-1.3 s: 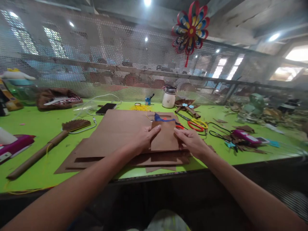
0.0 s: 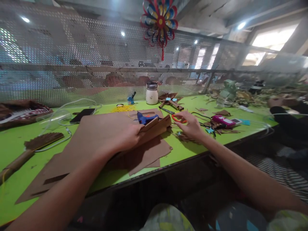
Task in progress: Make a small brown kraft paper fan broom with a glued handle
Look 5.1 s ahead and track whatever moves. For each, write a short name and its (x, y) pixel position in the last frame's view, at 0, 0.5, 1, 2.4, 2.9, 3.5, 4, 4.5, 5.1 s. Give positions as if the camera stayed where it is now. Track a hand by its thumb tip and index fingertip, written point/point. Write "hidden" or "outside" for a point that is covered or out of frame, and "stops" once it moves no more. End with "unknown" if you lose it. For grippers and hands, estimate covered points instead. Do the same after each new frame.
small brown kraft paper square: (150, 127) (151, 130) (148, 127) (144, 134) (164, 162) (154, 142) (147, 138) (142, 130) (148, 141)
stack of large brown kraft paper sheets: (110, 134) (110, 135) (108, 136) (107, 143) (107, 143) (106, 145) (109, 141) (113, 137) (116, 135)
left hand: (149, 135)/(150, 135) (147, 134)/(148, 136) (144, 131)/(146, 131) (139, 134)/(144, 131) (158, 166)/(170, 159) (148, 144)/(152, 147) (140, 142)/(142, 142) (142, 131)/(143, 135) (140, 148)/(145, 149)
right hand: (175, 123)/(172, 116) (168, 132)/(167, 128) (172, 155)/(168, 152) (178, 149)/(173, 146) (172, 148)/(168, 143) (172, 147)/(165, 144) (172, 149)/(166, 145) (170, 139)/(168, 141) (165, 128)/(165, 131)

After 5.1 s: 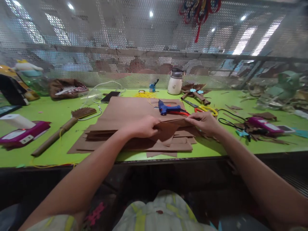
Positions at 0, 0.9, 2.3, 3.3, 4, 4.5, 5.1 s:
small brown kraft paper square: (167, 129) (161, 122) (168, 119) (163, 125) (161, 120) (159, 121) (156, 116)
stack of large brown kraft paper sheets: (137, 117) (134, 116) (127, 120) (130, 117) (129, 115) (129, 115) (126, 113)
left hand: (158, 133)/(162, 135) (160, 124)/(158, 126) (164, 119)/(164, 119) (160, 127)/(160, 130) (157, 122)/(159, 121) (158, 122)/(159, 123) (155, 116)/(158, 116)
right hand: (187, 119)/(186, 122) (183, 132)/(181, 135) (180, 127)/(181, 127) (187, 137)/(180, 135) (185, 128)/(182, 127) unknown

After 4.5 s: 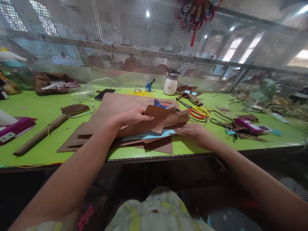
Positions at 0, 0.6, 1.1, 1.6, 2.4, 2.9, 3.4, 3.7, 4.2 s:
small brown kraft paper square: (156, 119) (153, 114) (152, 114) (162, 133) (206, 148) (183, 141) hidden hidden hidden
left hand: (155, 120)/(155, 121) (153, 114)/(155, 114) (152, 114)/(154, 114) (160, 133)/(160, 136) (165, 147)/(178, 136) (161, 130)/(167, 131) (161, 137)/(164, 136) (167, 149)/(164, 146) (162, 138)/(159, 138)

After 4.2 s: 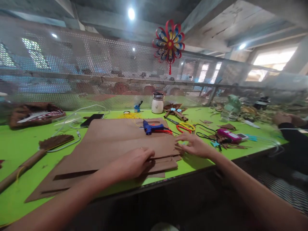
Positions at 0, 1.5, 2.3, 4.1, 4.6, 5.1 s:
stack of large brown kraft paper sheets: (118, 142) (127, 145) stops
left hand: (155, 162)/(152, 162) (85, 149)/(82, 153) (88, 143)/(86, 147) unknown
right hand: (180, 145)/(175, 142) (164, 139)/(162, 142) (165, 135)/(163, 138) (167, 140)/(174, 143) (167, 142)/(175, 145) (162, 121)/(163, 129)

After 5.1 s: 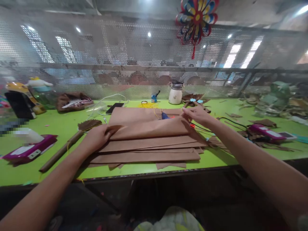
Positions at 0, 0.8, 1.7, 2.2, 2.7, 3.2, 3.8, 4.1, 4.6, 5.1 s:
left hand: (115, 129)/(117, 126) (115, 130)/(115, 128) (116, 131)/(112, 131) (115, 132)/(128, 122) (151, 158)/(157, 137) (138, 152)/(149, 137) (138, 150)/(147, 135) (138, 149)/(147, 136) (140, 146)/(145, 134) (140, 146)/(145, 133)
right hand: (183, 110)/(183, 118) (181, 121)/(180, 119) (182, 160)/(179, 160) (180, 153)/(176, 156) (176, 142)/(173, 143) (175, 145)/(172, 147) (173, 145)/(169, 146) (176, 164)/(173, 166) (197, 161)/(191, 157) (199, 165)/(191, 160)

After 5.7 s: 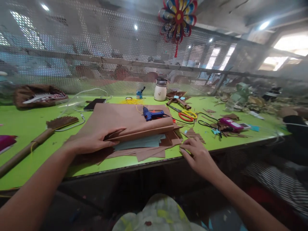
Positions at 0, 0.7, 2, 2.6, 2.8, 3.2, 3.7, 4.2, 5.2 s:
small brown kraft paper square: hidden hidden (174, 137) (174, 137) (174, 137) (181, 143) (187, 147) (181, 146) (177, 142)
left hand: (119, 143)/(126, 128) (118, 139)/(125, 128) (125, 146)/(129, 130) (125, 142)/(130, 130) stops
right hand: (183, 149)/(179, 149) (184, 140)/(182, 142) (173, 121)/(172, 123) (173, 146)/(171, 140) (180, 136)/(180, 131) (186, 138)/(183, 136) (196, 145)/(192, 143) (187, 142)/(187, 141) (168, 153)/(166, 154)

